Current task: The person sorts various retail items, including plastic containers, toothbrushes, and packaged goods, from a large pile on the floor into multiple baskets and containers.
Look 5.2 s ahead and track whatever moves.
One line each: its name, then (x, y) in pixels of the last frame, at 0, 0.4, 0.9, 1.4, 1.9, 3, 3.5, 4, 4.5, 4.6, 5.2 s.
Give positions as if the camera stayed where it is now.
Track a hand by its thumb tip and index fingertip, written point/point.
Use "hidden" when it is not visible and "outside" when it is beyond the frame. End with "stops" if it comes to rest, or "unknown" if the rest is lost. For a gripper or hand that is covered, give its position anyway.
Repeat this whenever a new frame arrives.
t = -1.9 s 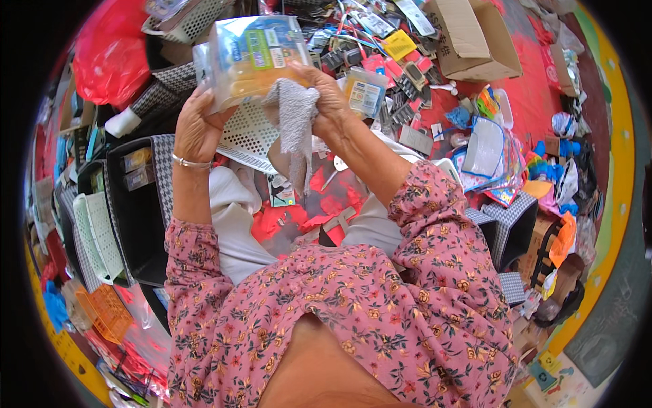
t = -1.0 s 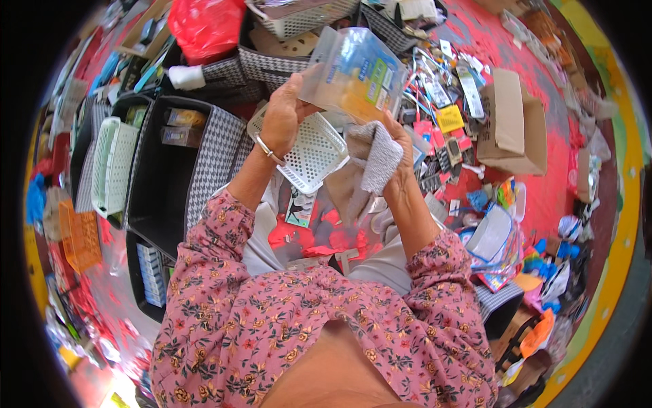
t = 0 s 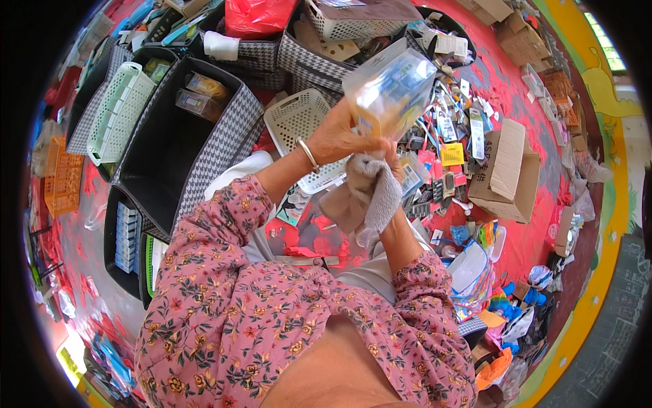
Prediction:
clear pack of yellow and blue items: (390, 90) (393, 105) (407, 123) (411, 130) (409, 128) (410, 148) (418, 153) (406, 152) stops
grey wiping cloth: (367, 197) (363, 191) (420, 175) (419, 183) (424, 194) (435, 216) (430, 204) (426, 206) (431, 209) (429, 205) (424, 195)
left hand: (386, 150)/(383, 100) (373, 115)/(374, 99) (380, 140)/(383, 106) (379, 145)/(386, 110) (374, 138)/(380, 104) (375, 150)/(386, 115) (390, 167)/(394, 113) (384, 171)/(400, 113) (388, 174)/(397, 131) (388, 172)/(399, 132) (380, 169)/(387, 125)
right hand: (397, 143)/(368, 146) (381, 143)/(367, 139) (436, 143)/(442, 132) (438, 150)/(442, 144) (433, 178)/(440, 167) (443, 183)/(447, 156) (441, 167)/(453, 147) (441, 164)/(448, 143) (452, 166)/(448, 158) (449, 161)/(446, 156) (441, 161)/(453, 154)

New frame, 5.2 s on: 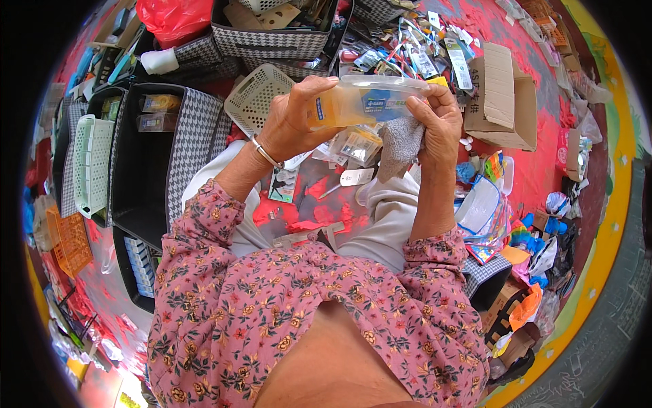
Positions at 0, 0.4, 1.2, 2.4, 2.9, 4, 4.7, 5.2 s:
clear pack of yellow and blue items: (367, 102) (362, 97) (376, 104) (319, 92) (303, 95) (255, 95) stops
grey wiping cloth: (400, 143) (400, 144) (402, 150) (379, 154) (352, 131) (302, 87) (349, 125) (392, 166)
left hand: (342, 127)/(329, 79) (343, 121)/(313, 64) (344, 130)/(346, 76) (311, 67)/(299, 44) (196, 47)/(190, 43) (213, 56)/(208, 44) (208, 57)/(203, 45) (238, 55)/(239, 44)
right hand: (410, 100)/(423, 89) (409, 101)/(415, 79) (401, 103)/(418, 83) (366, 101)/(366, 90) (328, 99)/(336, 84) (264, 95)/(257, 85) (349, 91)/(350, 89) (386, 140)/(389, 118)

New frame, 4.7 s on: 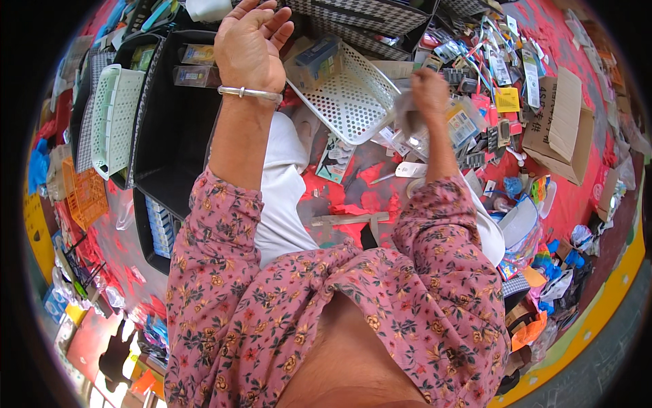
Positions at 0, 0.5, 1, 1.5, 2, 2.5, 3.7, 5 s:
grey wiping cloth: (407, 112) (442, 162) (418, 169) (492, 150) (491, 139) (467, 125) (427, 161) (491, 114)
clear pack of yellow and red items: (413, 141) (413, 141) (405, 133) (468, 101) (454, 87) (468, 130) (453, 120) (434, 116)
left hand: (263, 13)/outside (300, 16)/(302, 3) (307, 19)/(309, 6) (396, 63)/(388, 51) (416, 80)/(411, 51) (425, 109)/(424, 76) (413, 87)/(404, 41) (361, 55)/(414, 69)
right hand: (414, 76)/(414, 74) (441, 134)/(448, 111) (419, 141)/(420, 127) (489, 116)/(486, 113) (515, 92)/(504, 95) (489, 81)/(495, 86) (426, 120)/(443, 96) (512, 79)/(510, 79)

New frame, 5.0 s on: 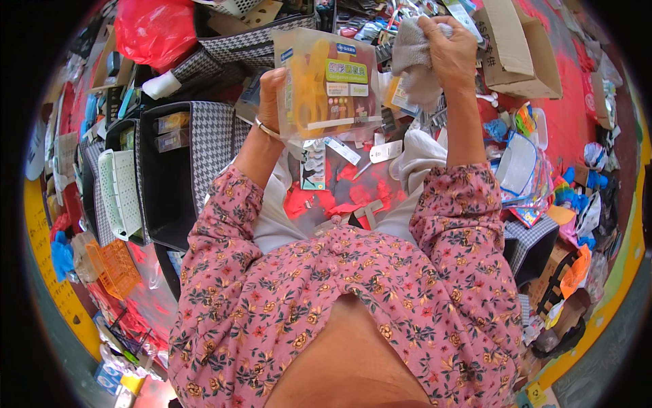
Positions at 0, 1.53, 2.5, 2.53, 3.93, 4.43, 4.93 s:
grey wiping cloth: (416, 61) (402, 51) (313, 98) (326, 100) (397, 125) (395, 118) (347, 115)
clear pack of yellow and red items: (328, 85) (337, 71) (322, 52) (317, 51) (341, 59) (342, 63) (315, 90)
left hand: (269, 70)/(321, 59) (315, 63)/(328, 52) (293, 57)/(309, 50) (290, 57)/(306, 49) (324, 74)/(293, 22) (265, 49)/(264, 41) (201, 62)/(194, 55)
right hand: (414, 20)/(417, 22) (422, 14)/(416, 12) (314, 87)/(326, 79) (317, 93)/(328, 84) (373, 92)/(375, 61) (371, 87)/(377, 68) (324, 90)/(342, 93)

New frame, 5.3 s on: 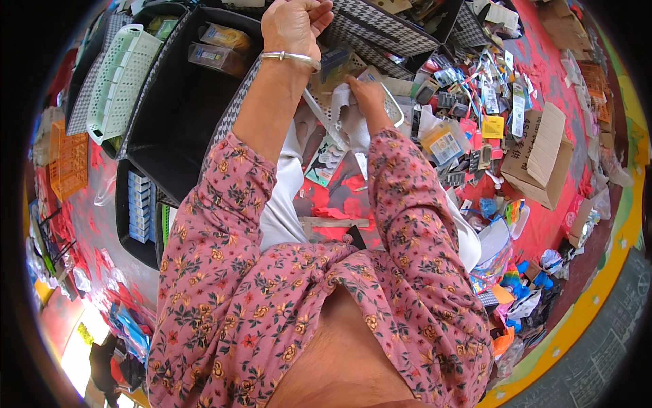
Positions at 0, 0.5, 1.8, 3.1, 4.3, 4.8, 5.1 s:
grey wiping cloth: (348, 112) (319, 112) (404, 155) (476, 107) (493, 128) (463, 149) (457, 148)
clear pack of yellow and red items: (344, 80) (325, 67) (312, 73) stops
clear pack of yellow and blue items: (443, 144) (443, 144) (438, 140) (483, 102) (465, 114) (462, 106) (493, 114)
left hand: (308, 3)/outside (303, 2)/outside (341, 7)/(349, 0) (425, 93)/(423, 66) (410, 121)/(423, 78) (410, 108)/(416, 68) (412, 110)/(424, 55)
right hand: (348, 81)/(362, 91) (325, 74)/(332, 82) (417, 146)/(413, 147) (504, 102)/(504, 102) (528, 113)/(523, 115) (478, 120)/(479, 115) (470, 122)/(484, 88)

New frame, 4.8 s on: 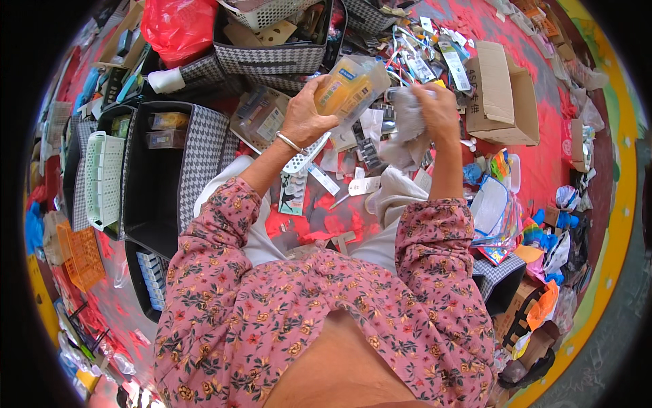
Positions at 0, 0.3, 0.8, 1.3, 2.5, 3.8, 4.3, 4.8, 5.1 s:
grey wiping cloth: (406, 128) (396, 129) (381, 117) (352, 129) (378, 155) (360, 158) (351, 147) (407, 119) (420, 120)
clear pack of yellow and blue items: (351, 89) (364, 83) (366, 74) (336, 78) (352, 99) (340, 98) (341, 82) (349, 80) (358, 75)
left hand: (341, 113)/(332, 77) (336, 114)/(328, 64) (347, 111)/(313, 58) (320, 74)/(331, 62) (334, 95)/(353, 82) (332, 72)/(341, 70) (294, 66)/(337, 70) (321, 84)/(335, 71) (321, 81)/(337, 66)
right hand: (406, 95)/(408, 90) (394, 100)/(398, 64) (377, 92)/(403, 63) (349, 102)/(377, 74) (368, 122)/(368, 85) (366, 104)/(358, 84) (374, 98)/(366, 78) (340, 128)/(325, 107) (339, 128)/(334, 101)

